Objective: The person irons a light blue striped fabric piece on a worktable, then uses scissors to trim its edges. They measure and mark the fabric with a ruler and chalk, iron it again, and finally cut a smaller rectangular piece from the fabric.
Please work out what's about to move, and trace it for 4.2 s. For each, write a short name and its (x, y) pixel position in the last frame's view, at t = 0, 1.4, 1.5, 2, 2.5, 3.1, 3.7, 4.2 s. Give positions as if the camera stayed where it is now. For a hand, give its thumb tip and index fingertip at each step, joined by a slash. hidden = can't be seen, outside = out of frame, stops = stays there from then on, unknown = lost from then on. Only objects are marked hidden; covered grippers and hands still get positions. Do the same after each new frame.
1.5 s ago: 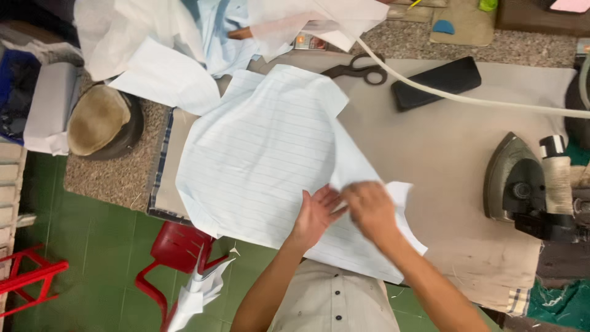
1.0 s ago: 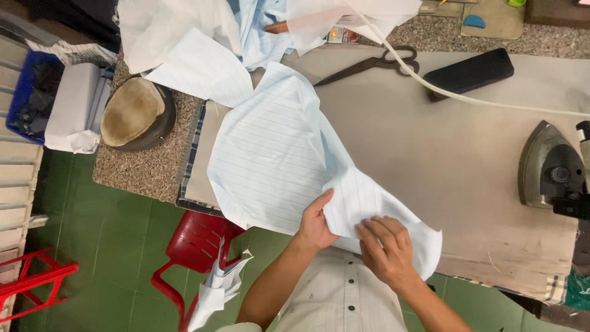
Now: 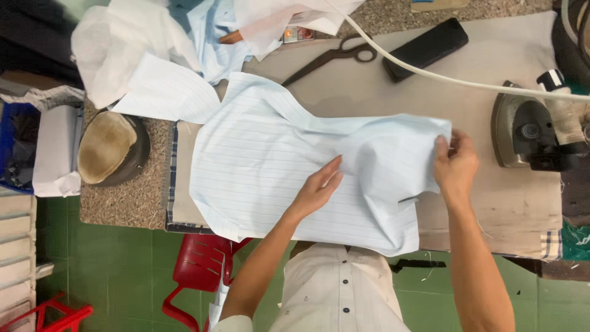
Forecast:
light blue striped shirt panel: (309, 171) (266, 26) (309, 58) (321, 130) (325, 170) (324, 129) stops
left hand: (341, 176)/(339, 157) (65, 33)/(67, 3) (95, 80)/(115, 73) (227, 195)/(227, 199) (231, 250)/(238, 233) (232, 115)/(232, 94) (263, 176)/(255, 156) (280, 171)/(273, 152)
right hand: (441, 138)/(453, 135) (536, 4)/(523, 29) (483, 108)/(478, 121) (429, 207)/(421, 209) (430, 249)/(418, 240) (427, 113)/(435, 90) (402, 173)/(404, 165) (391, 95)/(388, 91)

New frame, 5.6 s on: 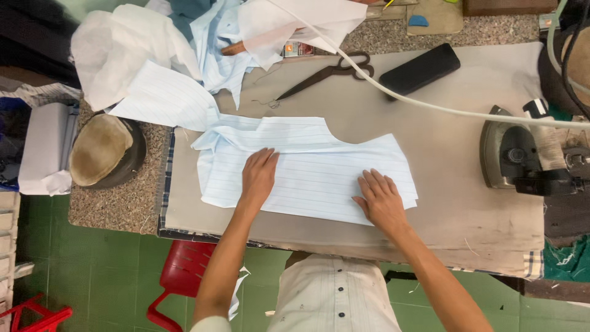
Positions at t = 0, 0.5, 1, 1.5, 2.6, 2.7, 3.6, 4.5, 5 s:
steam iron: (518, 154) (518, 154) (518, 154) (518, 154) (515, 153) (511, 156) (494, 170) (410, 178) (483, 159)
left hand: (273, 162)/(278, 153) (300, 114)/(302, 104) (283, 212)/(272, 206) (290, 217)/(285, 202) (313, 172)/(301, 163) (276, 176)/(261, 174) (386, 194)/(373, 183) (353, 179)/(334, 157) (403, 239)/(383, 210)
right hand: (355, 196)/(359, 179) (355, 201)/(365, 181) (355, 207)/(368, 186) (350, 229)/(361, 217) (519, 128)/(552, 125) (512, 134)/(542, 130) (539, 206)/(534, 171) (401, 167)/(425, 169) (489, 186)/(515, 154)

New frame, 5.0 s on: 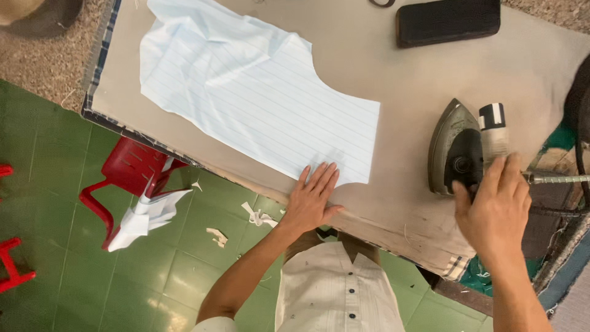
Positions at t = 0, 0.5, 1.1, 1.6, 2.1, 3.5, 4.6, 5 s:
light blue striped shirt panel: (258, 92) (258, 92) (258, 92) (258, 92) (258, 92) (278, 99) (261, 95) (270, 99)
left hand: (345, 207)/(338, 171) (354, 191)/(344, 168) (363, 164)/(360, 153) (326, 213)/(327, 185) (323, 214)/(325, 187) (144, 80)/(140, 89) (206, 73)/(206, 65) (237, 28)/(229, 29)
right hand: (456, 183)/(502, 158) (470, 163)/(518, 131) (476, 143)/(511, 124) (340, 209)/(338, 181) (342, 212)/(339, 183) (305, 215)/(312, 185) stops

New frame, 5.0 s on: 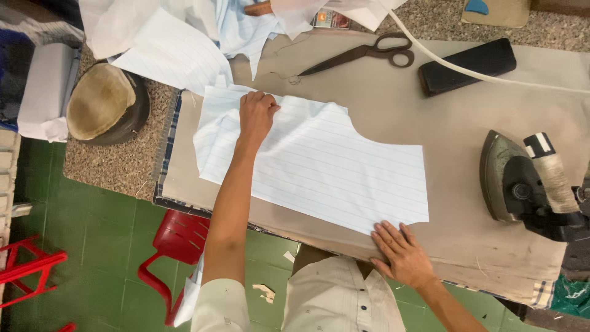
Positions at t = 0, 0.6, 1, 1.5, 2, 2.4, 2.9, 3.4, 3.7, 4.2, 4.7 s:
light blue striped shirt panel: (312, 157) (308, 158) (307, 158) (310, 157) (374, 122) (348, 76) (337, 149) (314, 119) (308, 150) (309, 160) (309, 160)
steam iron: (524, 187) (524, 187) (524, 187) (524, 187) (524, 187) (524, 187) (524, 187) (524, 187) (524, 187) (524, 187) (522, 164)
left hand: (278, 106)/(272, 109) (358, 180)/(363, 156) (292, 130)/(278, 110) (253, 205)/(251, 193) (205, 114)/(211, 112) (125, 102)/(141, 85) (116, 86)/(128, 83) (118, 128)/(115, 123) (166, 161)/(168, 156) (184, 172)/(169, 159) (418, 216)/(418, 187)
right hand: (370, 260)/(372, 232) (369, 259)/(371, 232) (369, 259)/(371, 230) (382, 237)/(384, 234) (585, 119)/(583, 111) (577, 118)/(561, 125) (558, 100)/(539, 111) (479, 196)/(474, 195) (412, 230)/(414, 229) (491, 234)/(489, 228) (547, 154)/(588, 141)

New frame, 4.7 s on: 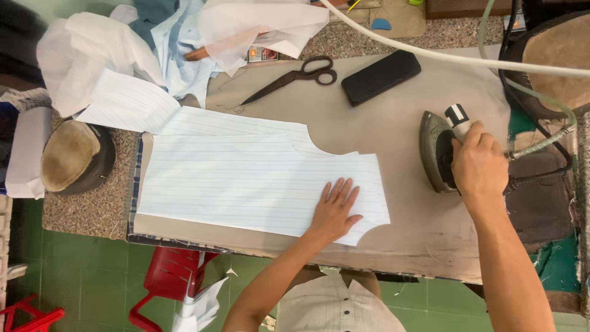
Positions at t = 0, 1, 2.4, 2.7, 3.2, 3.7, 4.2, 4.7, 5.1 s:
steam iron: (447, 152) (460, 156) stops
left hand: (362, 215)/(358, 188) (214, 144)/(209, 141) (222, 171)/(205, 154) (264, 183)/(255, 162) (326, 229)/(325, 210) (336, 255)/(331, 236) (320, 234)/(316, 217) (269, 212)/(267, 197) (247, 231)/(239, 208)
right hand: (456, 140)/(480, 124) (374, 180)/(373, 181) (326, 180)/(332, 163) (388, 194)/(403, 178) (421, 234)/(422, 223) (413, 241)/(406, 225) (370, 215)/(367, 207) (335, 219)/(332, 210) (314, 258)/(317, 233)

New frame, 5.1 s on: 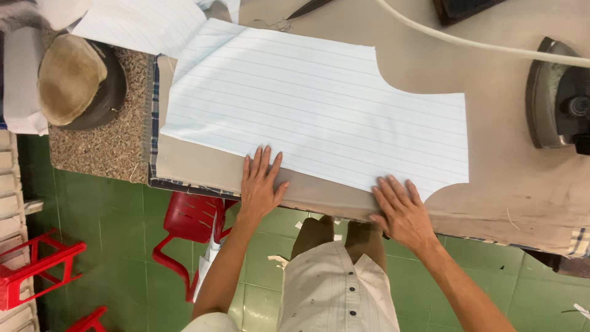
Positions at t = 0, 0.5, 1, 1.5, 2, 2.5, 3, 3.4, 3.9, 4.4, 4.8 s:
steam iron: (562, 100) (562, 100) (562, 100) (578, 97) (473, 164) (389, 183) (387, 183) (487, 194) (557, 163) (510, 169) (401, 187)
left hand: (291, 181)/(282, 154) (286, 184)/(280, 159) (300, 193)/(286, 165) (417, 218)/(409, 185) (345, 177)/(332, 152) (284, 152)/(272, 129) (285, 154)/(266, 131) (359, 164)/(339, 132) (433, 193)/(420, 156) (370, 206)/(358, 173) (308, 185)/(295, 159)
right hand: (369, 215)/(373, 188) (369, 218)/(373, 189) (537, 142)/outside outside (478, 166)/(498, 140) (378, 200)/(388, 176) (385, 207)/(388, 175) (494, 197)/(515, 178) (569, 147)/outside (511, 169)/(531, 144) (384, 203)/(396, 175)

